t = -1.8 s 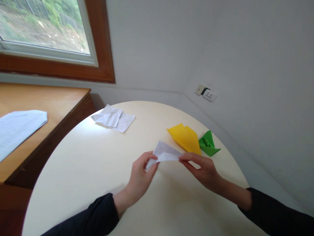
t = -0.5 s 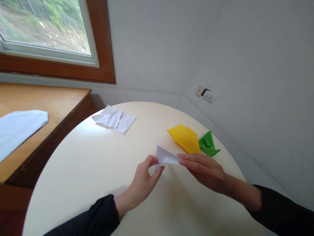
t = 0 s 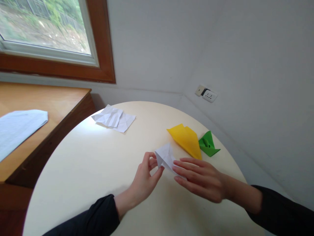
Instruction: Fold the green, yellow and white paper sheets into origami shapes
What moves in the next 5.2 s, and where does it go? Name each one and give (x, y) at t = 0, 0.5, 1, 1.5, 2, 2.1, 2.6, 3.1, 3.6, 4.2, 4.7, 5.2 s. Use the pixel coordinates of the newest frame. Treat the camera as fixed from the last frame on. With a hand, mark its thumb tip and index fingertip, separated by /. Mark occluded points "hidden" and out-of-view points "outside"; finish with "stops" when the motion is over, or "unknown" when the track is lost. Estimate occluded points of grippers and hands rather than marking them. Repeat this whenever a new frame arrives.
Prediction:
white origami paper with pointed folds: (166, 159) (167, 171) (171, 173) (171, 172) (170, 171) (169, 166) (169, 159) stops
left hand: (164, 167)/(159, 160) (166, 168)/(161, 168) (173, 175)/(170, 177) (171, 176)/(174, 170) (167, 171)/(168, 161) (162, 163)/(161, 158) (166, 166)/(161, 158) (159, 163)/(163, 158) (163, 171)/(167, 165) (162, 168)/(167, 163) (162, 167)/(169, 164) (163, 167)/(166, 165)
right hand: (188, 186)/(176, 182) (183, 194)/(174, 192) (180, 186)/(168, 186) (181, 178)/(166, 177) (184, 169)/(167, 170) (185, 167)/(167, 167) (183, 165)/(170, 160) (180, 165)/(171, 162) (178, 165)/(171, 162) (179, 165)/(174, 163) (178, 165)/(173, 164) (176, 164)/(173, 165)

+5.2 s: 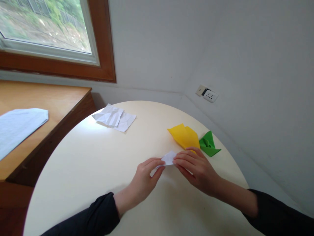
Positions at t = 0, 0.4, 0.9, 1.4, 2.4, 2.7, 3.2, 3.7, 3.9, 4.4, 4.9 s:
white origami paper with pointed folds: (169, 159) (168, 159) (168, 158) (167, 157) (166, 155) (165, 152) (165, 150) (167, 146) (166, 144) (165, 150) (165, 152)
left hand: (164, 166)/(167, 164) (163, 165)/(167, 166) (161, 164)/(163, 166) (162, 166)/(165, 167) (160, 165)/(160, 164) (158, 165)/(158, 163) (155, 164)/(156, 161) (157, 164)/(157, 158) (157, 163)/(157, 159) (155, 162)/(156, 163) (156, 162)/(156, 164)
right hand: (177, 164)/(173, 164) (174, 165)/(169, 164) (172, 163)/(168, 160) (173, 164)/(170, 162) (175, 161)/(170, 156) (178, 159)/(170, 152) (181, 158)/(173, 144) (181, 156)/(173, 149) (180, 157)/(172, 152) (183, 154)/(177, 151) (182, 157)/(176, 155)

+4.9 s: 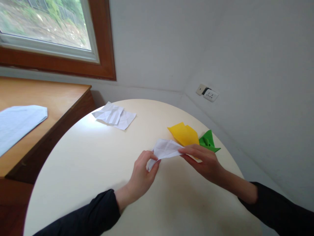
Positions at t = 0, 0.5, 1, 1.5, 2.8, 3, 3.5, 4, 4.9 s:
white origami paper with pointed folds: (166, 149) (165, 151) (164, 152) (163, 150) (166, 161) (165, 163) (164, 166) (164, 161) (162, 156)
left hand: (157, 160)/(157, 162) (157, 161)/(157, 160) (156, 158)/(155, 161) (157, 162)/(155, 151) (158, 174)/(163, 159) (165, 172)/(164, 162) (159, 163)/(161, 168) (157, 163)/(159, 148) (156, 166)/(163, 161)
right hand: (183, 155)/(177, 153) (181, 156)/(180, 157) (177, 162)/(177, 163) (179, 161)/(176, 163) (172, 159)/(177, 163) (172, 159)/(176, 166) (170, 168)/(173, 174) (172, 161)/(171, 165) (174, 165)/(166, 166)

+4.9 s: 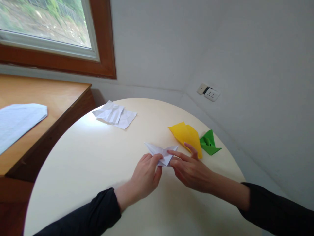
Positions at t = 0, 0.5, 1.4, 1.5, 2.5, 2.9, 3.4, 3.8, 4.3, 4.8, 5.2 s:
white origami paper with pointed folds: (163, 155) (163, 156) (163, 160) (164, 161) (168, 160) (169, 163) (169, 162) (167, 158) (168, 154) (168, 150) (164, 149)
left hand: (157, 166)/(164, 161) (160, 168)/(164, 157) (169, 173)/(160, 151) (169, 173)/(161, 151) (159, 176)/(165, 148) (160, 171)/(164, 150) (160, 163)/(163, 151) (158, 156)/(161, 156) (156, 151)/(155, 147) (151, 145)/(148, 142) (146, 142)/(144, 140)
right hand: (175, 165)/(167, 165) (177, 164)/(167, 168) (174, 168)/(173, 173) (174, 167)/(173, 173) (175, 160)/(169, 149) (174, 158)/(171, 151) (172, 157)/(170, 153) (174, 153)/(170, 152) (178, 148)/(180, 155) (181, 146)/(184, 155) (182, 146)/(185, 155)

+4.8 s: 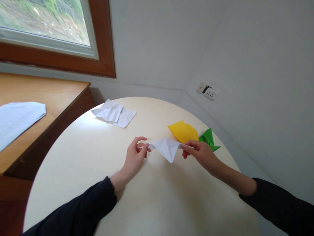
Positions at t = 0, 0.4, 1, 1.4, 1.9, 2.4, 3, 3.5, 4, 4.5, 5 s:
white origami paper with pointed folds: (167, 149) (164, 147) (163, 142) (157, 148) (156, 146) (156, 147) (159, 150) (160, 150) (159, 154) (157, 153) (156, 153)
left hand: (150, 143)/(147, 141) (145, 140)/(143, 138) (153, 146)/(149, 136) (152, 146)/(155, 140) (149, 143)/(151, 140) (149, 143)/(153, 139) (153, 147)/(159, 140) (153, 149)/(160, 143) (153, 150)/(163, 145) (151, 147)/(158, 143) (151, 147)/(156, 143)
right hand: (180, 144)/(183, 153) (181, 145)/(185, 154) (181, 145)/(185, 150) (177, 150)/(181, 159) (183, 145)/(188, 159) (175, 175)/(162, 166) (171, 179)/(162, 158) (173, 180)/(162, 163) (174, 176)/(162, 164) (174, 178)/(161, 163) (173, 179)/(162, 166)

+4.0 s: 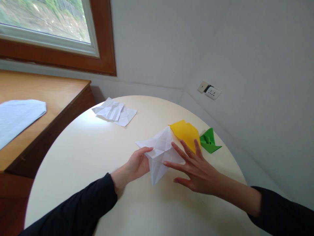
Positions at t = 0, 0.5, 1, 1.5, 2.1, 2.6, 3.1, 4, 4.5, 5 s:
white origami paper with pointed folds: (160, 153) (158, 152) (157, 152) (160, 153) (166, 150) (162, 153) (167, 148) (169, 151) (168, 158) (168, 160)
left hand: (154, 149)/(164, 144) (152, 146)/(159, 142) (152, 146)/(157, 142) (157, 152)/(160, 142) (163, 164)/(168, 162) (163, 171)/(169, 169) (146, 158)/(159, 145) (152, 149)/(152, 150) (154, 150)/(155, 149) (156, 149)/(155, 149)
right hand: (175, 175)/(163, 163) (175, 177)/(162, 162) (174, 179)/(163, 165) (181, 217)/(169, 215) (178, 153)/(177, 143) (179, 153)/(174, 148) (185, 150)/(181, 146) (184, 152)/(181, 149) (180, 155)/(179, 154) (179, 156)/(179, 156)

